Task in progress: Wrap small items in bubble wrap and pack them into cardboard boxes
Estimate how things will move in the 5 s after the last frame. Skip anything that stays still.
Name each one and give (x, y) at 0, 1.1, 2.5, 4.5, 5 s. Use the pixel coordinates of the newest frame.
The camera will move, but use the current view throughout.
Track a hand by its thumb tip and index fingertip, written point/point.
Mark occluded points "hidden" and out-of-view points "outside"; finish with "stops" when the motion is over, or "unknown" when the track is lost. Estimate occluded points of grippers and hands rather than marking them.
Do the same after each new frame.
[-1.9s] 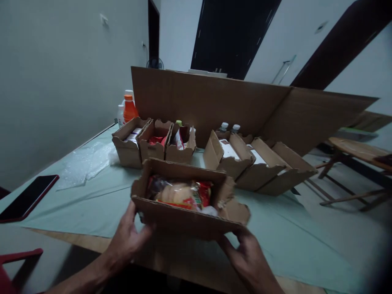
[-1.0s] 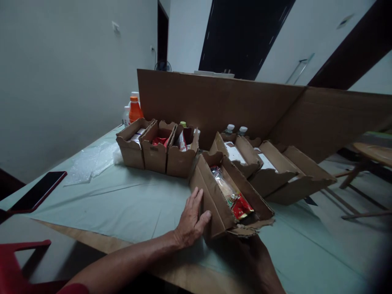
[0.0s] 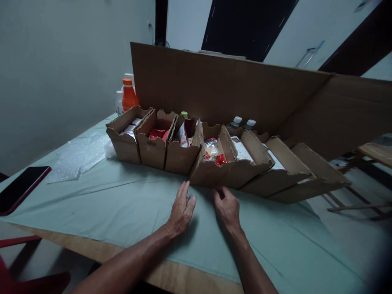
cardboard box with clear and red snack packet: (212, 159) (210, 141) stops
cardboard box with white and maroon packets: (184, 147) (175, 145) (213, 221) (223, 185) (223, 185)
short bubble wrap sheet: hidden hidden hidden (72, 161) (173, 236)
left hand: (194, 196)/(189, 181) (176, 181)/(176, 176) unknown
right hand: (211, 187)/(210, 188) (185, 151)/(182, 148) (233, 255)/(230, 237) (240, 212)/(240, 208) (265, 243)/(263, 237)

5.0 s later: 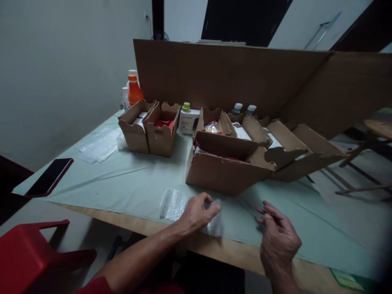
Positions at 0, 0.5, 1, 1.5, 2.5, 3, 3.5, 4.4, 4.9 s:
short bubble wrap sheet: (184, 210) (202, 216) (206, 214) (198, 222) (173, 206) (169, 207) (171, 205) (176, 206) (186, 231)
left hand: (215, 206)/(212, 205) (184, 214)/(192, 200) (176, 206)/(179, 194) (169, 200)/(171, 192) (159, 220)/(166, 208) (158, 230)/(166, 221) (160, 216)/(162, 204) (162, 214)/(162, 208) (185, 235)/(180, 232)
right hand: (265, 211)/(263, 207) (195, 216)/(188, 203) (241, 225)/(236, 213) (225, 227)/(225, 221) (191, 251)/(190, 231) (180, 230)/(169, 226) (176, 226)/(170, 216) (182, 212)/(177, 206) (191, 241)/(187, 234)

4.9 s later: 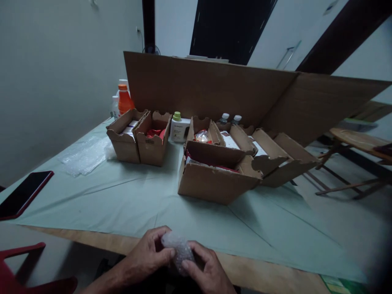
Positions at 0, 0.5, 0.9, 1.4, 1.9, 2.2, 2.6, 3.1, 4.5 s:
cardboard box with white and maroon packets: (216, 174) (216, 174) (216, 174) (216, 174) (216, 174) (216, 174) (216, 174) (220, 174) (193, 173)
short bubble wrap sheet: (178, 248) (269, 175) (209, 165) (205, 170) (204, 170) (203, 169) (199, 163) stops
left hand: (177, 253)/(172, 250) (197, 213)/(200, 215) (198, 217)/(202, 218) (198, 217)/(202, 218) (198, 218)/(201, 219) (198, 216)/(202, 218) (194, 208)/(198, 210) (197, 186)/(188, 166) (165, 170)/(159, 157)
right hand: (183, 260)/(179, 251) (273, 181)/(268, 176) (218, 158)/(218, 161) (221, 162)/(210, 164) (219, 161)/(217, 166) (213, 159)/(215, 166) (275, 166)/(270, 167) (234, 191)/(232, 186) (205, 196)/(206, 183)

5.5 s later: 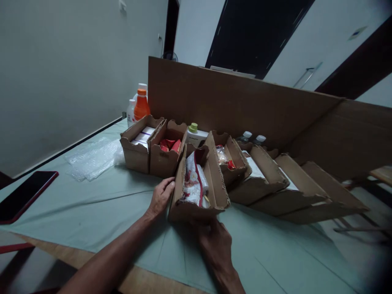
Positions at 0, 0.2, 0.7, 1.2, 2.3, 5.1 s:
cardboard box with clear and red snack packet: (225, 161) (225, 161) (225, 161) (225, 161) (223, 166) (230, 170)
cardboard box with white and maroon packets: (197, 186) (194, 170) (196, 159) stops
cardboard box with red packets: (168, 149) (168, 149) (168, 149) (168, 149) (168, 149) (198, 261)
left hand: (173, 181)/(176, 178) (166, 179)/(167, 176) (182, 201)/(186, 186) (182, 198)/(185, 184) (178, 192)/(181, 185) (145, 226)/(148, 235)
right hand: (195, 218)/(200, 218) (193, 200)/(195, 202) (197, 197)/(192, 194) (228, 181)/(229, 171) (240, 179)/(236, 173) outside/(222, 279)

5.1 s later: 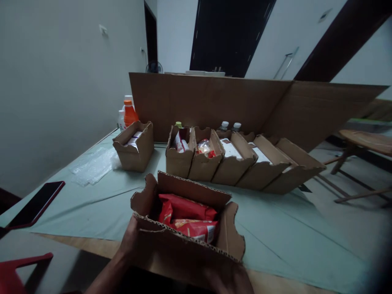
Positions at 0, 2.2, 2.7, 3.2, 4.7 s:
cardboard box with red packets: (187, 227) (202, 179) stops
long bubble wrap strip: hidden (94, 162) (107, 155) (122, 198) (227, 234)
left hand: (141, 207)/(146, 216) (104, 169)/(107, 163) (103, 148)/(103, 148) (106, 192)/(108, 194) (164, 264)/(163, 257)

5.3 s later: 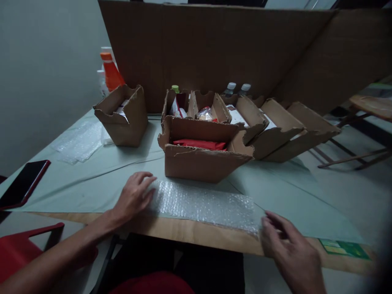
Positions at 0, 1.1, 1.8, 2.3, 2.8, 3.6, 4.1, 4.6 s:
long bubble wrap strip: (203, 205) (198, 204) (149, 202) (143, 189) (145, 180) (145, 181) (146, 185) (143, 193)
left hand: (153, 189)/(159, 180) (149, 192)/(145, 190) (146, 150)/(151, 142) (117, 236)/(136, 208) (135, 205)/(137, 183) (135, 204)/(140, 193) (135, 202)/(140, 192) (133, 211)/(139, 197)
right hand: (258, 220)/(259, 210) (238, 202)/(237, 197) (157, 245)/(152, 231) (154, 233)/(150, 217) (160, 218)/(149, 207) (156, 210)/(147, 204) (157, 207)/(151, 198) (156, 208)/(151, 203)

